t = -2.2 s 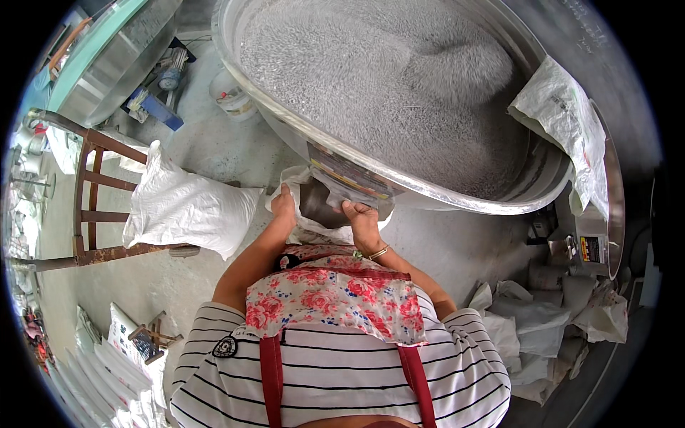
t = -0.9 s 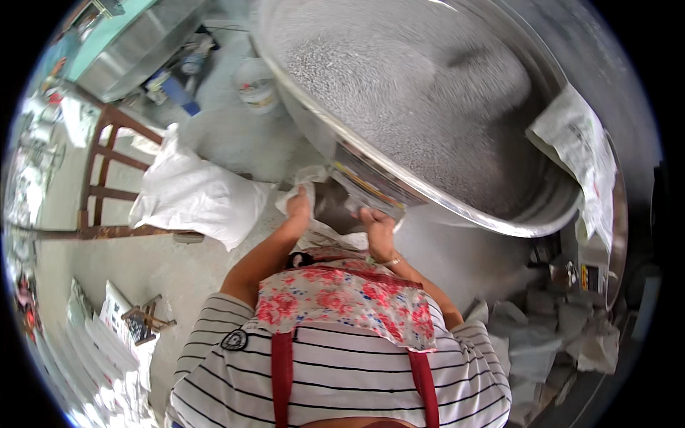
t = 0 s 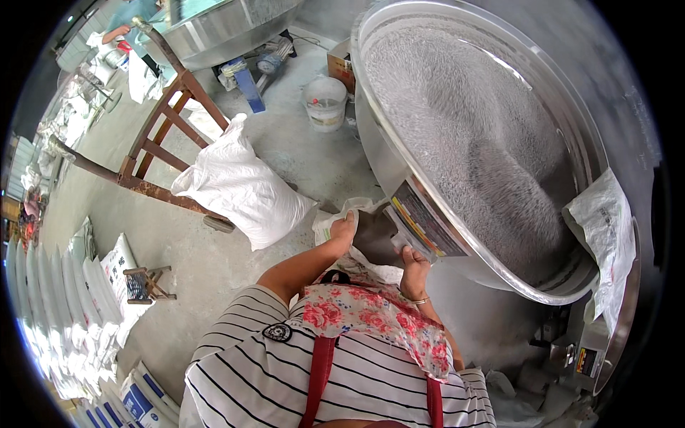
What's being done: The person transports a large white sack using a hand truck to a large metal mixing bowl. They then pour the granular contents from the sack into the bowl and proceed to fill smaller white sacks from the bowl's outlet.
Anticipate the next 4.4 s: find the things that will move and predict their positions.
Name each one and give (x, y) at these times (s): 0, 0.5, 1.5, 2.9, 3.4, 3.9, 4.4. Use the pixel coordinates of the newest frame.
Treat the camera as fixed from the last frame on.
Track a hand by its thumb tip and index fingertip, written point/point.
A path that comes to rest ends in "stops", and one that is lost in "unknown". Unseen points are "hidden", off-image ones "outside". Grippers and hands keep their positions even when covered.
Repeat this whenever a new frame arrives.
white woven sack: (366, 246) (365, 247) (364, 249) (376, 260) (359, 254) (359, 243) (354, 240)
left hand: (350, 212)/(349, 226) (350, 212)/(349, 227) (348, 210)/(347, 226) (338, 212)/(340, 221) (328, 204)/(331, 211) (327, 208)/(325, 212) (327, 201)/(332, 205)
right hand: (406, 248)/(399, 250) (406, 248)/(399, 251) (406, 247)/(398, 250) (426, 282)/(418, 288) (453, 266)/(454, 270) (454, 226)/(453, 226) (453, 222)/(451, 221)

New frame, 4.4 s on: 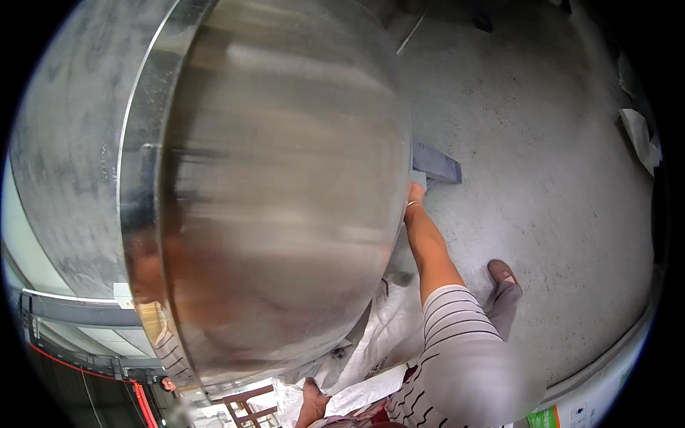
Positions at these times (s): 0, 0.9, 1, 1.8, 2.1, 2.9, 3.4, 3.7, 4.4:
white woven sack: (380, 342) (387, 352) (386, 356) (359, 364) (361, 355) (384, 344) (388, 368) (379, 383) (363, 403)
left hand: (311, 371)/(322, 364) (328, 357)/(345, 355) (328, 359)/(344, 356) (342, 358)/(357, 359) (347, 359)/(365, 361) (368, 367)/(373, 362) (377, 401)/(381, 395) (377, 414)/(381, 409) (350, 427)/(353, 423)
right hand: (398, 193)/(398, 195) (361, 373)/(374, 374) (353, 378)/(367, 378) (333, 363)/(331, 358) (340, 356)/(338, 352) (423, 330)/(425, 324) (430, 379)/(434, 376) (416, 412)/(420, 407) (369, 408)/(364, 398)

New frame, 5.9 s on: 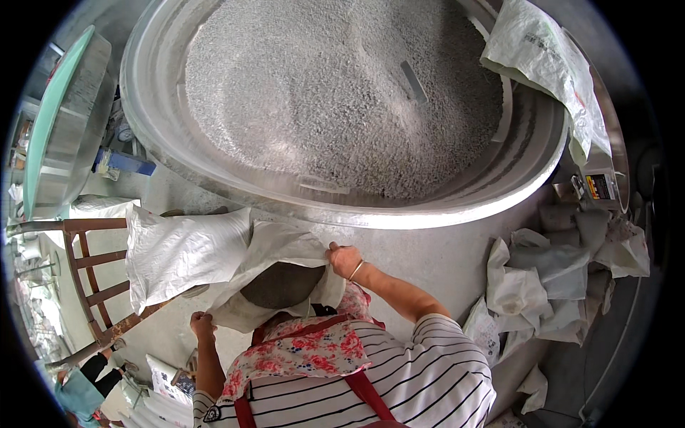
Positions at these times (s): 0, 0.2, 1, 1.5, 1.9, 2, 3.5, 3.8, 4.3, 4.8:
white woven sack: (278, 278) (278, 280) (272, 284) (270, 274) (270, 278) (264, 286) (137, 311) (129, 315) (150, 269) (148, 306)
left hand: (209, 315)/(206, 313) (210, 313)/(207, 312) (239, 329)/(226, 316) (241, 291)/(233, 283) (234, 292)/(236, 287) (227, 293)/(231, 291) (71, 291)/(79, 286) (71, 315)/(68, 304) (96, 365)/(87, 353) (75, 319)/(59, 308)
right hand: (331, 258)/(333, 255) (334, 251)/(335, 248) (311, 251)/(309, 231) (282, 240)/(294, 240) (303, 266)/(303, 256) (308, 277)/(301, 269) (108, 249)/(113, 247) (74, 228)/(78, 230) (106, 219)/(103, 203) (102, 250)/(112, 248)

